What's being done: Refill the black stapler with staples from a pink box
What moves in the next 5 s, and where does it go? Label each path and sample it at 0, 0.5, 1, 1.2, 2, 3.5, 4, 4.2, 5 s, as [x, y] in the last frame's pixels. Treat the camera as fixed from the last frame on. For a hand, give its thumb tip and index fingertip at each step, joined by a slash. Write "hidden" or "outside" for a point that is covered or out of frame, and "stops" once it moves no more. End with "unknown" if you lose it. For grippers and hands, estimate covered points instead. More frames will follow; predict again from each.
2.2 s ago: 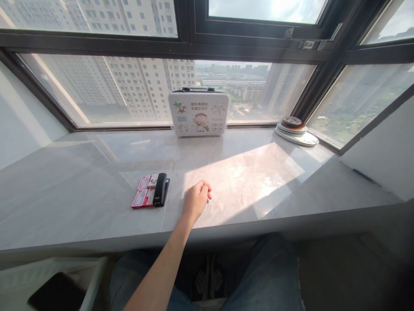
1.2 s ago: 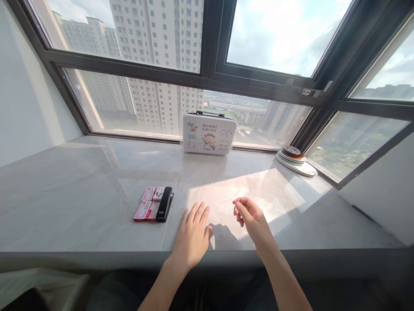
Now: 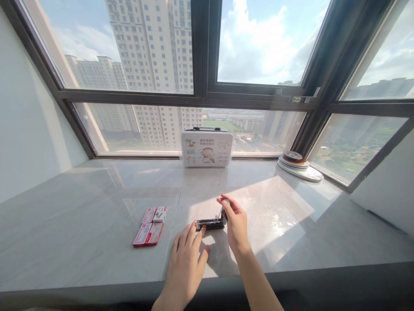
black stapler: [212, 223] [221, 222] stops
pink staple box: [154, 233] [154, 233] [186, 241] [202, 245] [213, 248] [221, 247] stops
left hand: [204, 247]/[206, 229] [168, 248]/[165, 233] [183, 247]/[188, 235] [200, 251]/[206, 239] [202, 255]/[203, 246] [215, 253]/[212, 243] [197, 231]/[197, 228] [197, 231]/[198, 229] [199, 228]/[203, 224]
right hand: [225, 203]/[222, 198] [261, 234]/[260, 229] [215, 246]/[212, 241] [211, 246]/[213, 251] [221, 242]/[221, 244] [218, 229]/[215, 229] [207, 221]/[205, 222] [205, 222]/[203, 223] [211, 217]/[212, 227]

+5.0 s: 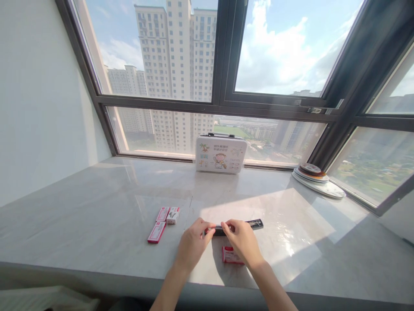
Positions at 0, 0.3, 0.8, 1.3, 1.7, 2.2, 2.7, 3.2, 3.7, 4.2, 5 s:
black stapler: [232, 228] [232, 228] [232, 228] [231, 228] [231, 228] [232, 228] [231, 228] [233, 229] [219, 230] [252, 235] [234, 239]
pink staple box: [232, 256] [232, 256] [232, 256] [232, 256] [232, 256] [232, 256] [232, 256] [232, 256] [232, 256] [220, 248] [229, 246]
left hand: [212, 231]/[216, 228] [212, 231]/[215, 231] [212, 232]/[214, 230] [215, 231]/[218, 229] [213, 232]/[216, 227] [213, 231]/[215, 228] [214, 236]/[214, 232] [218, 239]/[216, 232] [213, 238]/[212, 230] [210, 258]/[232, 241] [162, 224]/[151, 218]
right hand: [224, 222]/[225, 232] [223, 222]/[225, 233] [222, 225]/[223, 233] [218, 228]/[219, 232] [220, 228]/[218, 229] [222, 228]/[221, 230] [224, 232]/[223, 234] [253, 223]/[249, 224] [225, 234]/[227, 230] [248, 229]/[246, 231] [248, 233]/[242, 229]

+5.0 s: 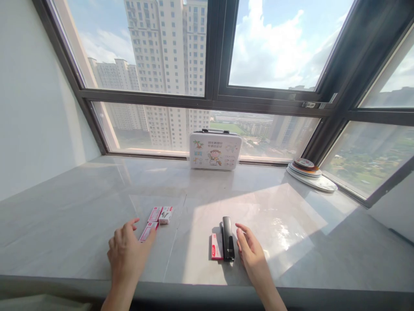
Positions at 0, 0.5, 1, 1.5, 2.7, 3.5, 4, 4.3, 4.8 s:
black stapler: [228, 238] [227, 236] [228, 237] [228, 237] [228, 237] [227, 234] [225, 233] [242, 230] [292, 229]
pink staple box: [148, 232] [178, 241] [219, 244] [219, 244] hidden hidden hidden hidden hidden
pink staple box: [155, 214] [155, 214] [155, 214] [155, 214] [219, 242] [217, 242] [216, 242] [234, 238] [284, 236]
small white staple box: [166, 215] [166, 215] [166, 215] [166, 215] [166, 215] [208, 220] [214, 221] [229, 218] [274, 217]
left hand: [152, 225]/[140, 219] [182, 248]/[178, 231] [219, 264]/[223, 232] [153, 222]/[155, 212] [225, 267]/[223, 228] [210, 216]/[203, 231] [218, 220]/[208, 245] [232, 217]/[225, 243] [280, 217]/[275, 239]
right hand: [241, 231]/[236, 228] [229, 239]/[229, 231] [229, 239]/[226, 234] [238, 232]/[230, 231] [232, 239]/[228, 233] [221, 258]/[222, 235] [221, 260]/[221, 241] [239, 254]/[238, 241] [291, 250]/[281, 233]

